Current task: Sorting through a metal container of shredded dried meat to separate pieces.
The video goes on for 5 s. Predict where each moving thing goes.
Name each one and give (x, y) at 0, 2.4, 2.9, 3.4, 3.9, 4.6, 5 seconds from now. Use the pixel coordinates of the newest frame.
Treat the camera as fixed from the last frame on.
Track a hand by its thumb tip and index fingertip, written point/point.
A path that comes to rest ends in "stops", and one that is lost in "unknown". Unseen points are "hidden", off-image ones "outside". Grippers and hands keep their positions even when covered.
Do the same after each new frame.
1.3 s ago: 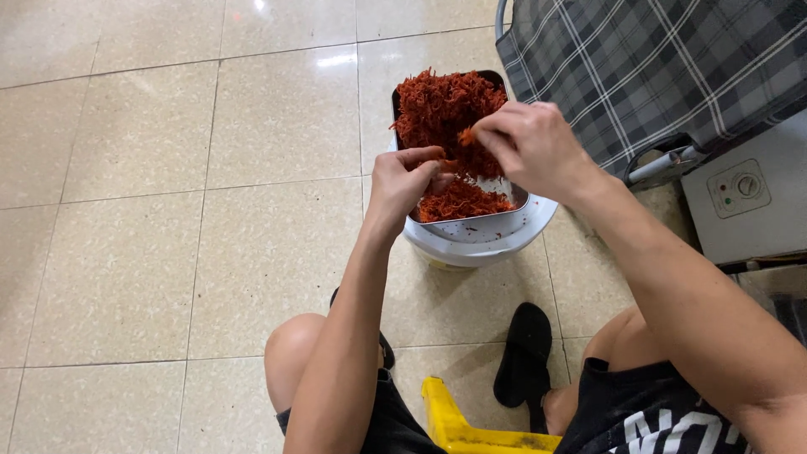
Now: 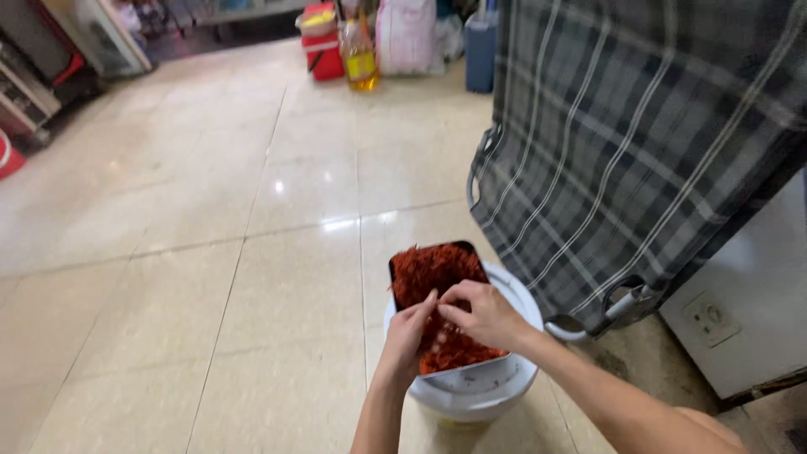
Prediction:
clump of red shredded dried meat: (436, 315) hidden hidden hidden hidden (396, 299) (409, 351)
left hand: (430, 294)/(446, 308) (384, 295)/(394, 303) (382, 292)/(397, 302) unknown
right hand: (444, 310)/(445, 305) outside (446, 447)/(453, 433) outside/(444, 450) outside (418, 357)/(413, 345) (424, 348)/(415, 337)

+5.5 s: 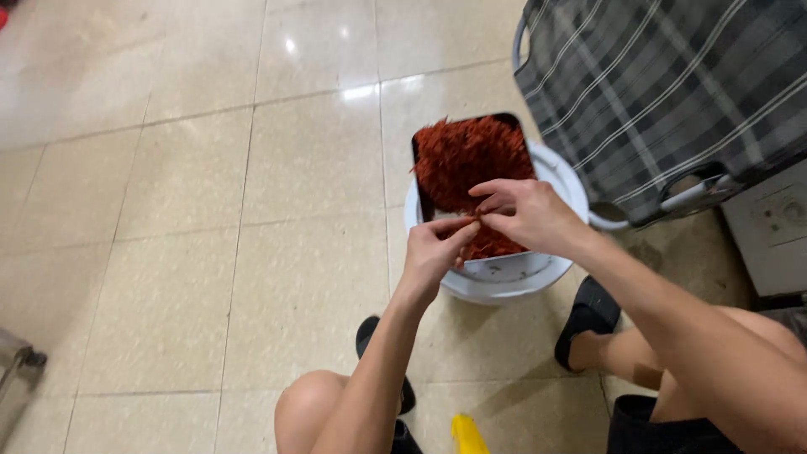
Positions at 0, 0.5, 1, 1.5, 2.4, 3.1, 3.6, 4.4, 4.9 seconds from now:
clump of red shredded dried meat: (477, 219) (459, 220) (465, 217) (467, 209) (463, 209) stops
left hand: (474, 224)/(476, 221) (452, 220)/(455, 217) (462, 218)/(462, 216) (458, 212)/(467, 218) (460, 214)/(468, 213) (460, 215)/(468, 214) (459, 218)/(466, 215) (455, 217)/(464, 213) (454, 212)/(460, 208)
right hand: (484, 217)/(473, 190) (493, 214)/(482, 190) (476, 206)/(476, 204) (478, 199)/(477, 195) (472, 203)/(471, 198) (470, 201)/(469, 198) (472, 197)/(473, 193) (470, 208)/(468, 202) (474, 208)/(471, 203)

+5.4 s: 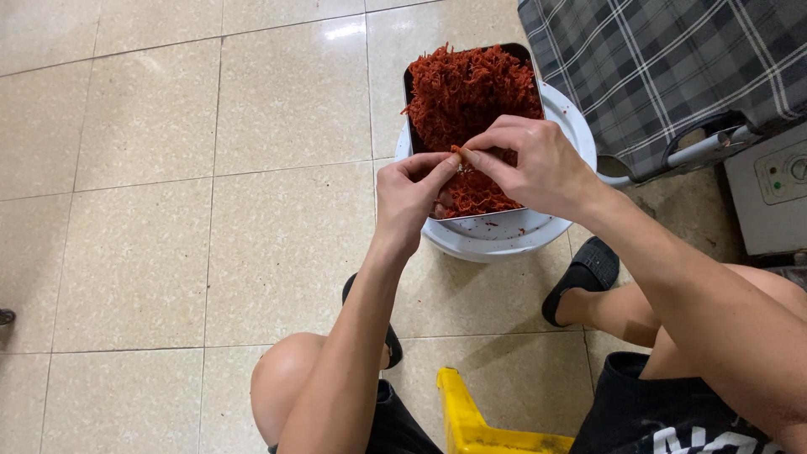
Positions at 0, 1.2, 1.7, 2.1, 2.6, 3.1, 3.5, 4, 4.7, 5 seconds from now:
left hand: (453, 160)/(457, 158) (449, 152)/(449, 142) (446, 147)/(448, 141) (446, 149)/(446, 141) (453, 157)/(452, 144) (452, 151)/(453, 144) (454, 153)/(457, 147) (447, 156)/(447, 147) (446, 176)/(446, 172) (446, 168)/(443, 171)
right hand: (470, 157)/(468, 149) (468, 152)/(469, 146) (472, 147)/(470, 140) (474, 140)/(474, 136) (467, 151)/(470, 146) (480, 143)/(480, 137) (471, 150)/(472, 143) (474, 153)/(471, 145) (498, 178)/(488, 172) (496, 182)/(495, 176)

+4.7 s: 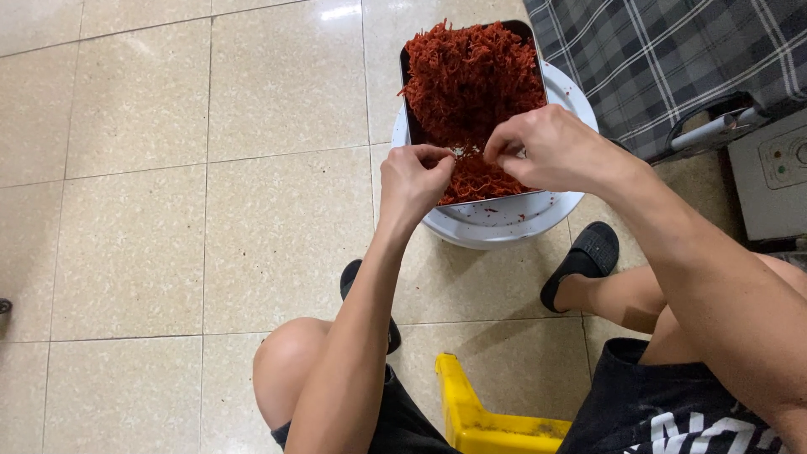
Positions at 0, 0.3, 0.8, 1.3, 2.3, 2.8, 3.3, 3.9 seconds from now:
left hand: (448, 159)/(448, 155) (449, 150)/(445, 153) (426, 125)/(432, 136) (439, 140)/(442, 145) (441, 129)/(447, 109) (443, 139)/(456, 110) (442, 137)/(456, 112) (445, 129)/(456, 108)
right hand: (502, 160)/(492, 154) (499, 164)/(498, 158) (473, 166)/(475, 146) (462, 150)/(466, 142) (480, 127)/(480, 122) (486, 118)/(483, 112) (493, 107)/(492, 116) (494, 100)/(495, 107)

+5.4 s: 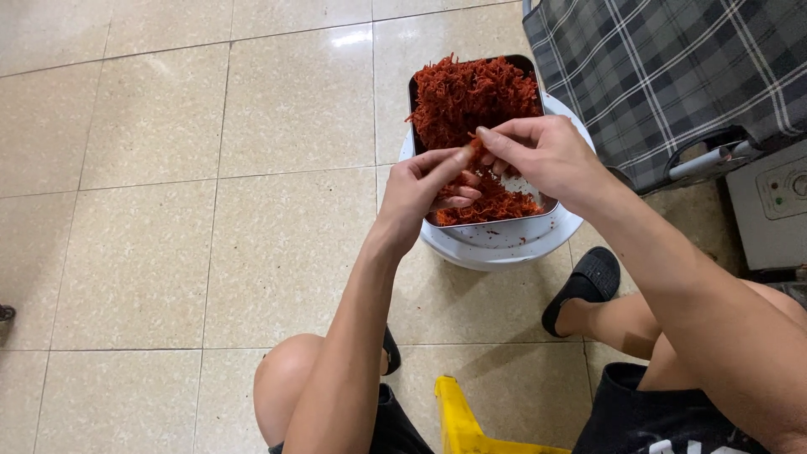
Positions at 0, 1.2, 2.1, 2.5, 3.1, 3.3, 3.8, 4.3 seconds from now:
clump of red shredded dried meat: (474, 149) (465, 162) (470, 160) (469, 160) (463, 166) (463, 174) (449, 193) (452, 179)
left hand: (459, 153)/(469, 157) (446, 162)/(451, 171) (455, 154)/(473, 164) (462, 166)/(469, 163) (456, 164)/(463, 161) (461, 170)/(464, 171) (438, 141)/(464, 154) (453, 169)/(464, 144)
right hand: (483, 136)/(479, 148) (480, 166)/(481, 164) (479, 156)/(482, 156) (477, 155)/(480, 157) (496, 130)/(495, 136) (488, 151)/(497, 164) (469, 190)/(472, 176) (500, 163)/(496, 156)

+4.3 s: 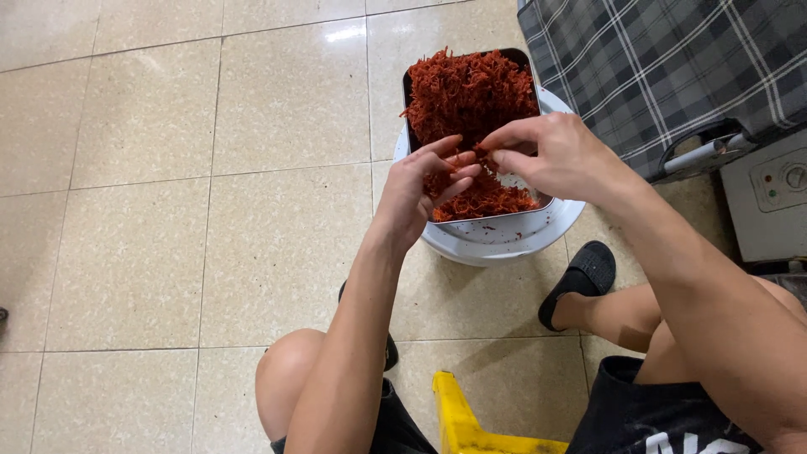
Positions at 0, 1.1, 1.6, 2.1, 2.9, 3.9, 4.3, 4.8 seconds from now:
clump of red shredded dried meat: (448, 173) (470, 153) (451, 183) (456, 178) (473, 162) (469, 153) stops
left hand: (449, 163)/(459, 137) (461, 158)/(470, 152) (449, 142)/(461, 157) (457, 170)/(460, 162) (471, 166)/(476, 167) (459, 157)/(462, 156) stops
right hand: (496, 157)/(492, 150) (482, 154)/(478, 148) (493, 165)/(484, 151) (498, 167)/(493, 158) (488, 165)/(482, 157) (486, 141)/(487, 139) (506, 120)/(506, 118) (480, 145)/(481, 140)

